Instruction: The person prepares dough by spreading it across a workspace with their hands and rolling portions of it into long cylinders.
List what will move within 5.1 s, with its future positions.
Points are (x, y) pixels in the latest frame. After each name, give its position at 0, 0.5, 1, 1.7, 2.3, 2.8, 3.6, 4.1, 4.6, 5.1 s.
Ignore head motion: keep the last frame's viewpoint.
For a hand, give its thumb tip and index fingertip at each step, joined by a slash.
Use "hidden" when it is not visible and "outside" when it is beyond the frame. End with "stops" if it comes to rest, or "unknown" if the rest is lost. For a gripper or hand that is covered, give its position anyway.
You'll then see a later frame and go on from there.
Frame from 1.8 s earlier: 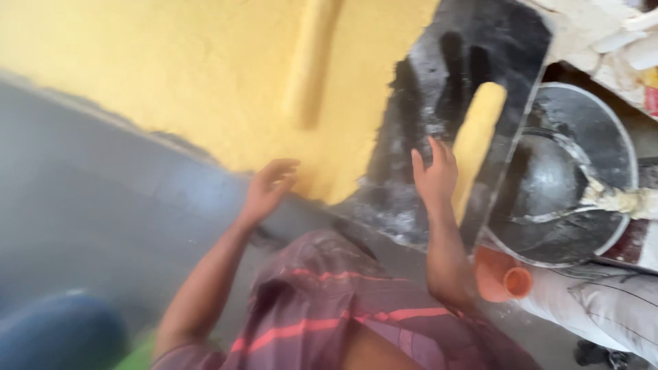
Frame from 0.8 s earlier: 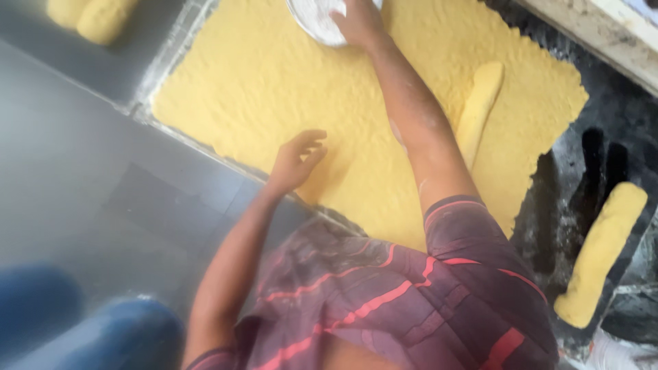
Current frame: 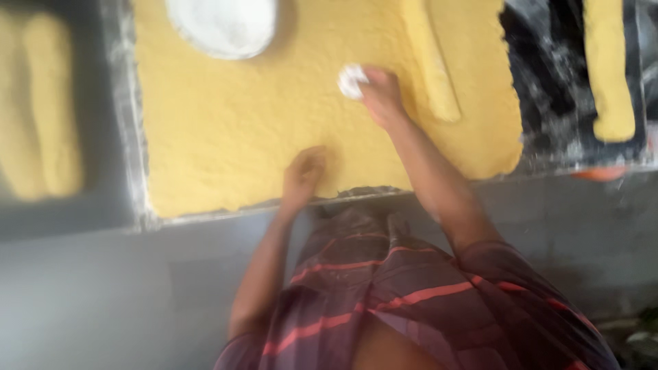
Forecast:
yellow dough portion: (607, 57) (607, 57) (607, 57) (607, 57) (607, 57) (607, 57) (555, 70) (557, 56) (518, 60) (503, 57)
handful of white flour: (352, 81) (516, 186) (654, 121) (654, 58) (590, 71) hidden hidden hidden hidden hidden
left hand: (320, 163)/(320, 149) (461, 196)/(463, 182) (519, 169)/(517, 149) (523, 145)/(515, 128) (535, 144)/(528, 127) (512, 145)/(507, 130) (584, 130)/(537, 108) (581, 133)/(548, 102) (543, 126)/(513, 99) (534, 123)/(505, 100)
right hand: (351, 82)/(349, 72) (518, 187)/(518, 178) outside outside/(635, 54) (601, 58)/(592, 69) (596, 91)/(589, 98) (537, 22)/outside (530, 20)/outside unknown

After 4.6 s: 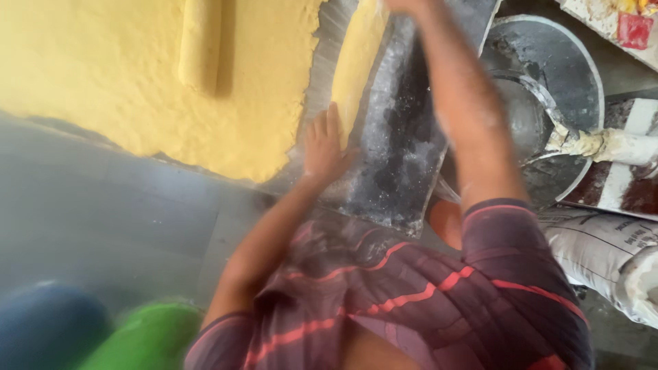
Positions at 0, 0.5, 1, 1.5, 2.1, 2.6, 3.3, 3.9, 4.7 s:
yellow dough portion: (356, 64) (356, 58) (357, 68) (367, 80) (354, 103) (357, 63) (361, 73) (378, 63) (356, 75)
left hand: (353, 148)/(330, 101) (349, 141)/(329, 101) (349, 148)/(329, 102) (350, 151)/(322, 98) (351, 158)/(307, 105) (351, 156)/(315, 110) (354, 152)/(318, 96) (349, 148)/(314, 96) (308, 117)/(313, 94)

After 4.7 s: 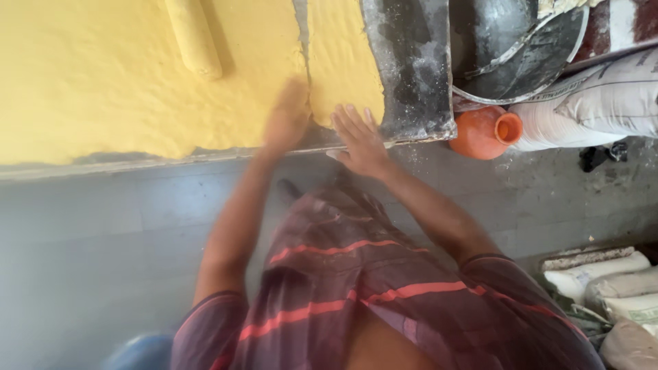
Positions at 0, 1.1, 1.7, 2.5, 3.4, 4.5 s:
yellow dough portion: (341, 51) (338, 58) (346, 62) (348, 59) (341, 71) (324, 63)
left hand: (306, 110)/(304, 85) (288, 108)/(268, 77) (283, 109)/(284, 80) (305, 127)/(308, 104) (261, 91)/(270, 83) (328, 126)/(335, 102)
right hand: (331, 151)/(334, 116) (311, 96)/(314, 73) (307, 114)/(311, 85) (318, 123)/(317, 103) (282, 134)/(288, 100) (346, 123)/(342, 103)

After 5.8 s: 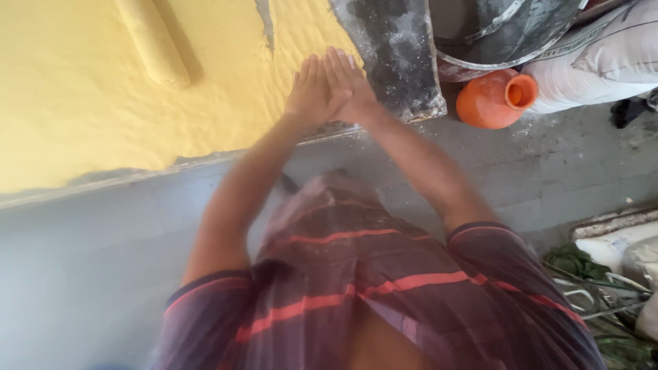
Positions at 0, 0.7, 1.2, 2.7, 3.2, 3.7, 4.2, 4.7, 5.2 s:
yellow dough portion: (311, 36) (318, 67) (313, 47) (331, 66) (333, 72) (335, 62) (334, 77) (332, 74) (334, 71)
left hand: (351, 92)/(323, 55) (332, 61)/(311, 56) (327, 35)/(314, 20) outside outside outside outside outside outside
right hand: (320, 101)/(328, 59) (315, 73)/(313, 53) (311, 50)/(314, 17) (309, 32)/outside (310, 11)/outside (306, 1)/outside outside outside outside

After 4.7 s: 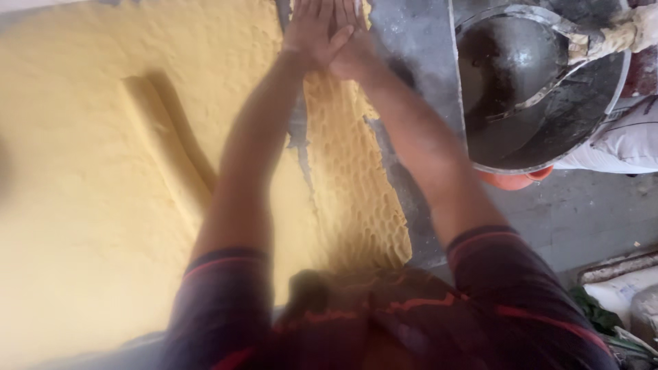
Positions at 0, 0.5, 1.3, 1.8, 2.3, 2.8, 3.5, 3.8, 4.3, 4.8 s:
yellow dough portion: (345, 139) (347, 137) (354, 118) (345, 106) (335, 98) (330, 97) (325, 97) (321, 106) (324, 114) (325, 117)
left hand: (349, 22)/(330, 1) (331, 25)/(316, 1) (309, 41)/(312, 21) (286, 73)/(286, 54) (306, 97)/(303, 75) (306, 124)/(301, 101) (313, 137)/(301, 108) (325, 156)/(301, 118) (333, 169)/(308, 131) (351, 179)/(326, 143)
right hand: (320, 57)/(324, 16) (310, 48)/(321, 5) (308, 90)/(307, 47) (302, 117)/(304, 81) (306, 137)/(304, 103) (303, 145)/(304, 115) (321, 141)/(321, 116) (349, 157)/(345, 139) (368, 188)/(362, 175) (382, 180)/(374, 169)

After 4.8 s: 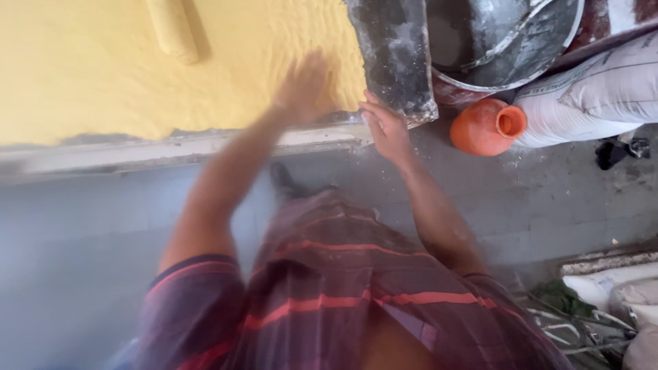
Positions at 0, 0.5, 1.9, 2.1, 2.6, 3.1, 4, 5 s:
yellow dough portion: (324, 41) (318, 41) (330, 36) (332, 30) (343, 27) (350, 35) (354, 37) (357, 33)
left hand: (337, 112)/(320, 72) (344, 112)/(335, 88) (360, 66)/(343, 59) (355, 50)/(345, 51) (363, 57)/(367, 36) (364, 33)/(353, 11) (369, 15)/outside outside
right hand: (366, 113)/(361, 101) (376, 114)/(373, 101) (341, 89)/(346, 58) (341, 82)/(348, 54) (347, 56)/(351, 23) (345, 44)/(356, 7) (351, 14)/outside outside

